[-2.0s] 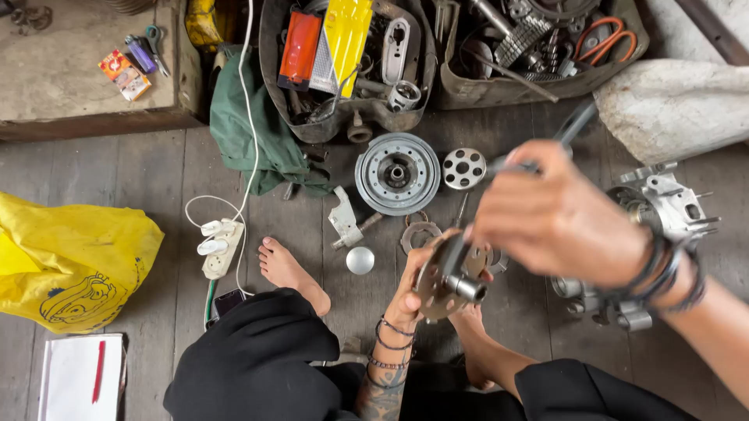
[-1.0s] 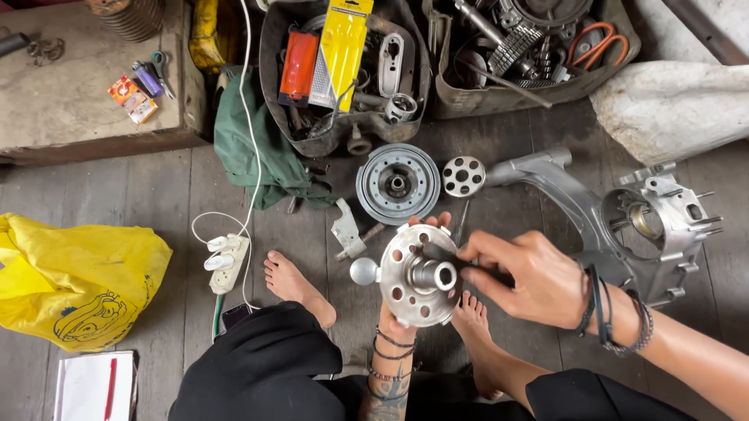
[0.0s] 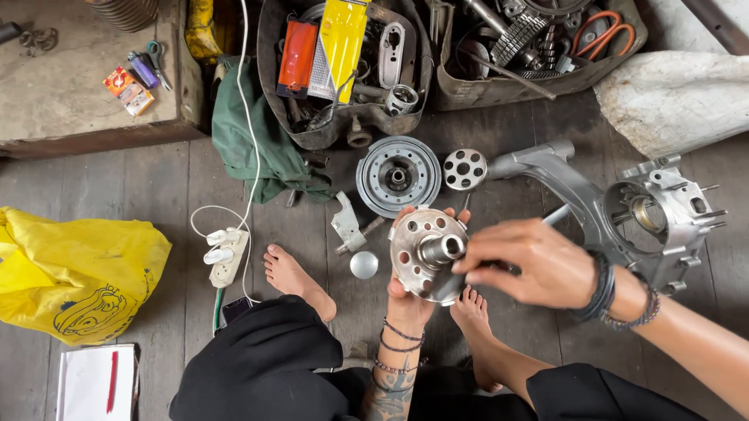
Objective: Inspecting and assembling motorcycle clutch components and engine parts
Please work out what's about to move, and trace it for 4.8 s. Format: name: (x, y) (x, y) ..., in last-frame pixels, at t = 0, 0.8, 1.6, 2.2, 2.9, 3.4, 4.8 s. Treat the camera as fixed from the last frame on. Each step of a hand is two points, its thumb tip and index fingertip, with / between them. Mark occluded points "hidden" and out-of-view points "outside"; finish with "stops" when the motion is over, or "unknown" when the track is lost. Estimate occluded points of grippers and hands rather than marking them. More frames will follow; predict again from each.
round perforated metal clutch hub: (429, 253) (445, 225) (483, 210) (425, 238) (435, 231) (426, 233) (462, 242)
dark-handled wire brush: (497, 255) (501, 238) (540, 174) (481, 247) (493, 247) (505, 243) (504, 223)
left hand: (392, 292)/(410, 207) (392, 241)/(427, 220) (450, 228)/(448, 204) (384, 222)/(420, 210) (409, 218)/(424, 204) (398, 220)/(420, 199) (444, 231)/(476, 222)
right hand: (465, 276)/(471, 278) (481, 236)/(472, 234) (504, 196)/(512, 198) (483, 253)/(483, 241) (465, 248)/(462, 245) (488, 239)/(486, 237) (479, 237)/(482, 239)

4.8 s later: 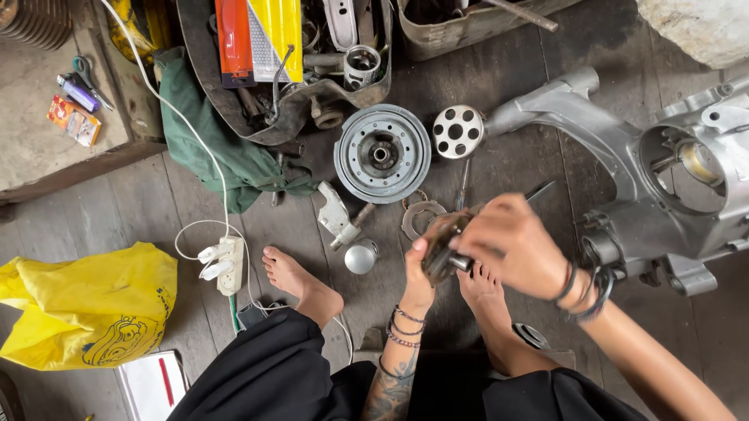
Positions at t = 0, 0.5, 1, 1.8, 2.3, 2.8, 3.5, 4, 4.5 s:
round perforated metal clutch hub: (446, 249) (447, 251) (438, 247) (429, 242) (447, 247) (452, 247) (438, 252) (433, 243) (412, 233)
dark-handled wire brush: (491, 225) (494, 218) (502, 244) (510, 208) (495, 235) (506, 207) (486, 225) (510, 203) outside
left hand: (421, 243)/(463, 219) (412, 238)/(453, 219) (404, 247)/(450, 197) (393, 239)/(436, 195) (416, 236)/(452, 209) (436, 236)/(468, 223) (414, 229)/(445, 211) (401, 224)/(430, 209) (401, 228)/(386, 222)
right hand: (464, 245)/(466, 249) (462, 241)/(469, 247) (491, 246)/(488, 236) (498, 205)/(495, 202) (467, 241)/(464, 242) (468, 241)/(476, 250) (449, 252)/(455, 254) (479, 209)/(474, 203) outside

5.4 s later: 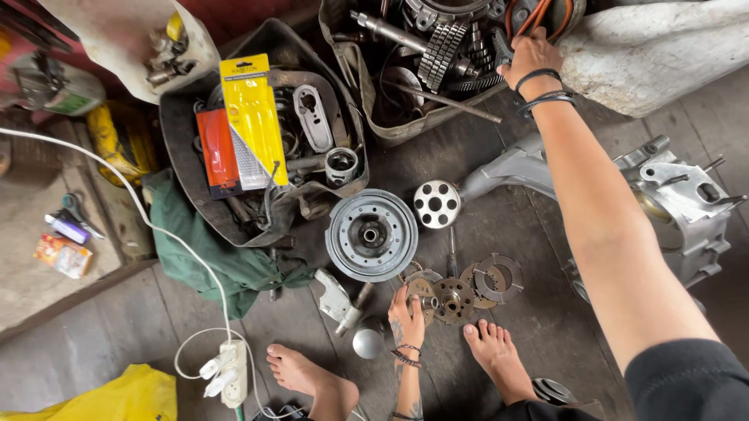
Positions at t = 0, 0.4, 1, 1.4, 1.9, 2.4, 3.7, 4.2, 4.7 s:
round perforated metal clutch hub: (420, 301) (405, 299) (403, 312) stops
dark-handled wire brush: (506, 49) (523, 28) (575, 195) (541, 267) (467, 364) (519, 374) outside outside outside
curved grey brake shoe: hidden (560, 2) (496, 187) (448, 268) outside outside outside outside outside
left hand: (300, 333)/(304, 327) (269, 348)/(275, 344) (416, 301)/(413, 257) (459, 348)/(430, 276) outside outside outside outside outside
right hand: (500, 65)/(514, 46) (524, 38)/(521, 37) (545, 158)/(517, 180) (491, 220)/(500, 247) (474, 369)/(434, 314) (471, 373)/(467, 352) outside outside outside

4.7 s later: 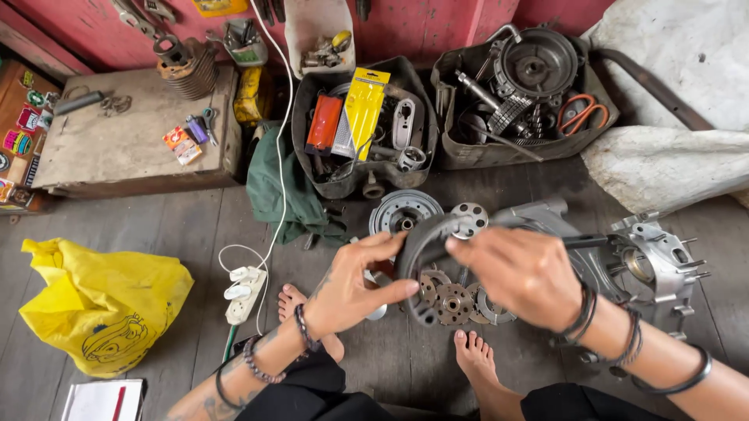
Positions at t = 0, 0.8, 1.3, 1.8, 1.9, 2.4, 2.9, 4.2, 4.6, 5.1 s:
dark-handled wire brush: (527, 246) (483, 274) (520, 249) (483, 242) (488, 241) (523, 233) (551, 211) (508, 242) (491, 261) (566, 207)
curved grey brake shoe: (415, 251) (399, 201) (385, 200) (426, 205) (429, 209) (441, 212) (443, 206) (439, 216) (436, 217) (432, 236)
left hand: (424, 289)/(416, 237) (411, 249)/(394, 206) (393, 231)/(387, 188) (420, 233)/(417, 175) (419, 240)/(420, 171) (419, 266)/(448, 248) (441, 288)/(449, 254) (463, 301)/(451, 267) (456, 294)/(454, 258) (457, 303)/(446, 278)
right hand: (472, 250)/(463, 257) (452, 266)/(446, 269) (485, 247)/(486, 241) (445, 261)/(450, 248) (456, 246)/(466, 236) (520, 219)/(507, 215) (527, 214)/(531, 187) (479, 245)/(492, 239) (466, 260)/(480, 257) (493, 217)/(520, 209)

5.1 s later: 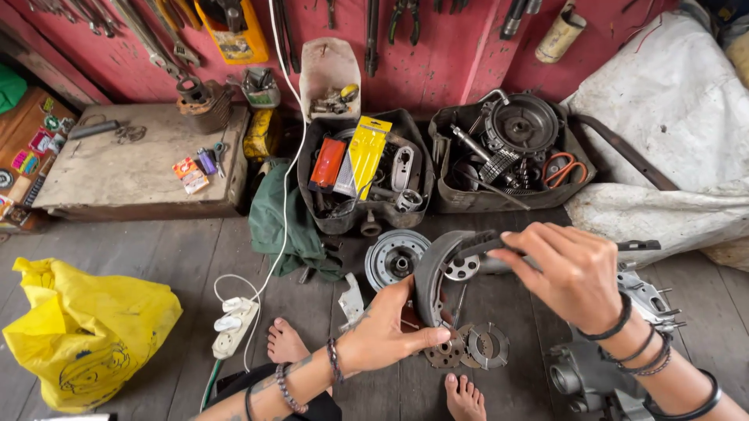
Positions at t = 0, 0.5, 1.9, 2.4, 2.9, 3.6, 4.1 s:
dark-handled wire brush: (550, 246) (543, 240) (471, 283) (461, 315) (531, 230) (511, 245) (512, 238)
curved grey brake shoe: (431, 267) (427, 261) (425, 245) (414, 239) (411, 239) (412, 246) (425, 242)
left hand: (452, 330)/(442, 307) (443, 323)/(437, 297) (444, 303)/(411, 256) (421, 269)/(427, 260) (418, 268)/(418, 279) (420, 271)/(416, 280) (435, 263)/(423, 279)
right hand: (486, 252)/(510, 246) (487, 242)/(511, 241) (452, 279)/(462, 300) (439, 314)/(456, 319) (482, 222)/(505, 216) (480, 247)/(497, 244) (500, 239)/(514, 227)

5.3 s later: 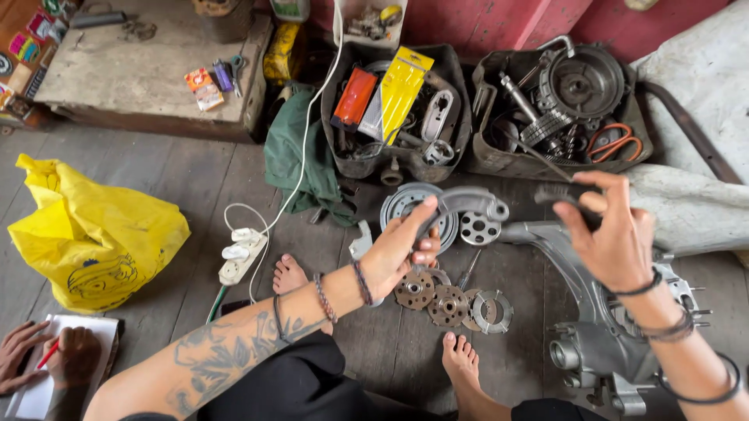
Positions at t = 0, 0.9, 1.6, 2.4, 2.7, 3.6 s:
dark-handled wire brush: (585, 208) (584, 244) (586, 250) (551, 275) (562, 266) (577, 233)
curved grey brake shoe: (454, 203) (481, 257) (483, 260) (492, 270) (500, 218) (494, 247)
left hand: (436, 202)/(436, 235) (470, 255)/(432, 267) (468, 258)/(437, 271) (471, 288)/(471, 260) (489, 257)/(481, 217) (485, 278)/(469, 251)
right hand: (558, 210)/(589, 191) (550, 308)/(547, 272) (561, 312)/(555, 271) (502, 290)/(506, 254) (502, 258)/(545, 270) (533, 252)/(549, 233)

